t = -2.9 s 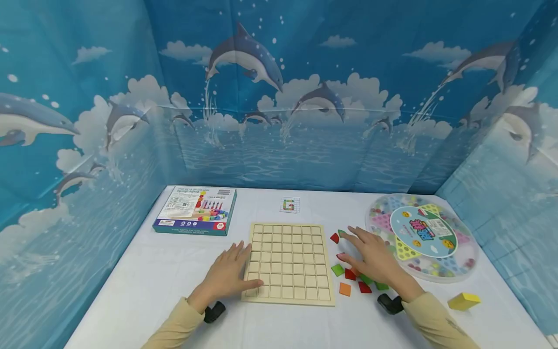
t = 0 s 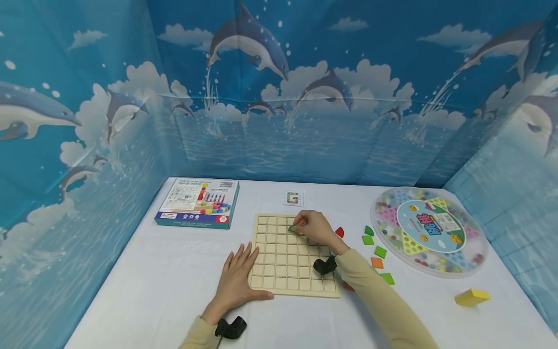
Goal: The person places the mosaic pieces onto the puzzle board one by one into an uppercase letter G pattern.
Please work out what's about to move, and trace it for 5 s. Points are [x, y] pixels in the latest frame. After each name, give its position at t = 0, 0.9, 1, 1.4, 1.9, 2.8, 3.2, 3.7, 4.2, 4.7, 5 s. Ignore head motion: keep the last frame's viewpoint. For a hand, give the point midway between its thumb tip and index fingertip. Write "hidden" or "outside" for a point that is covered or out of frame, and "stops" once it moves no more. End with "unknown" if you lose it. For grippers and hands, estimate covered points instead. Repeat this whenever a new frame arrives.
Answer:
light green square tile: [368, 239] [368, 239] [368, 239] [368, 239] [368, 239] [368, 239] [367, 238] [363, 239] [362, 241] [342, 234] [316, 231]
right hand: [301, 228] [291, 228] [291, 228] [292, 228] [302, 226] [377, 243] [374, 242] [371, 243] [370, 244] [353, 235] [326, 231]

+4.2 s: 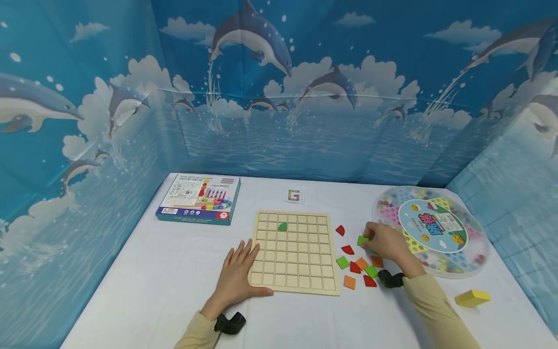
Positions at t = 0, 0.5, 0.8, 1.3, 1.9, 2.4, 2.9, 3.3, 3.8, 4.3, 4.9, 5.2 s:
light green square tile: [363, 240] [343, 232] [316, 230] [294, 225] stops
right hand: [371, 244] [353, 234] [326, 229] [304, 224] [302, 225] [303, 226] [318, 220] [363, 228] [378, 248] [373, 261] stops

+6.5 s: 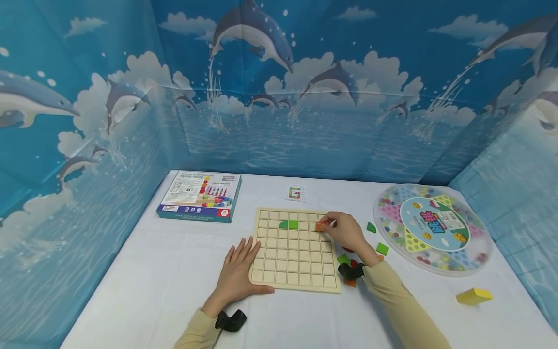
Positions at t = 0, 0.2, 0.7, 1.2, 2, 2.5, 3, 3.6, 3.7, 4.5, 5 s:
orange square tile: [321, 227] [313, 225] [303, 225] stops
dark green quarter-circle tile: [371, 228] [371, 228] [371, 228] [371, 228] [371, 228] [371, 228] [370, 226] [370, 226] [369, 227] [362, 228] [331, 223]
right hand: [329, 226] [321, 223] [313, 224] [313, 224] [325, 225] [377, 229] [379, 229] [379, 230] [378, 231] [370, 232] [341, 226]

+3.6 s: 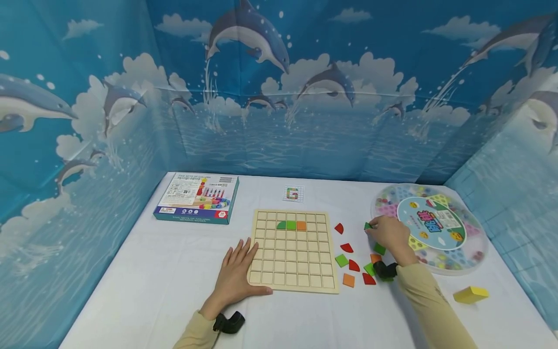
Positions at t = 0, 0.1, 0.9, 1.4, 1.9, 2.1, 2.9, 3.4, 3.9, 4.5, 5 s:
dark green quarter-circle tile: [367, 226] [366, 227] [360, 228] [329, 223] [313, 224] stops
right hand: [376, 230] [375, 231] [368, 232] [339, 226] [323, 226] [320, 226] [320, 226] [320, 228] [351, 222] [363, 250] [350, 259]

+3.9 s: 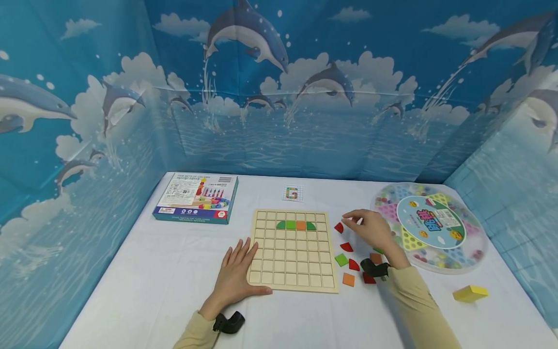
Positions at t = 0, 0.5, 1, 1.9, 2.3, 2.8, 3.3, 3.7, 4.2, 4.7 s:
light green square tile: [341, 260] [341, 260] [340, 259] [341, 253] [319, 244] [291, 235] [281, 233] stops
right hand: [351, 221] [362, 250] [349, 258] [351, 255] [328, 246] [299, 235] [291, 232] [290, 232] [290, 232] [298, 232]

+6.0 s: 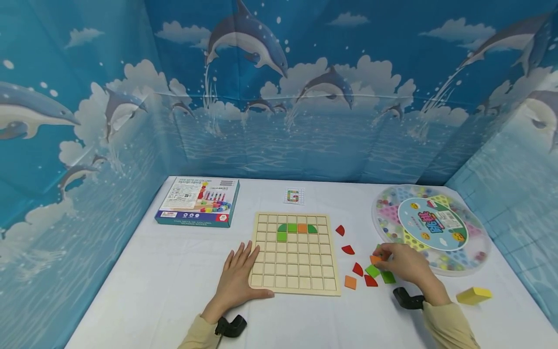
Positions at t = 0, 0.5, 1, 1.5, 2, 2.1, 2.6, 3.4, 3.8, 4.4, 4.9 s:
orange square tile: [376, 260] [370, 259] [344, 250] [302, 248] [285, 246] stops
right hand: [381, 263] [375, 261] [351, 253] [310, 249] [294, 245] [293, 245] [291, 246] [292, 246] [316, 245] [372, 268] [376, 272]

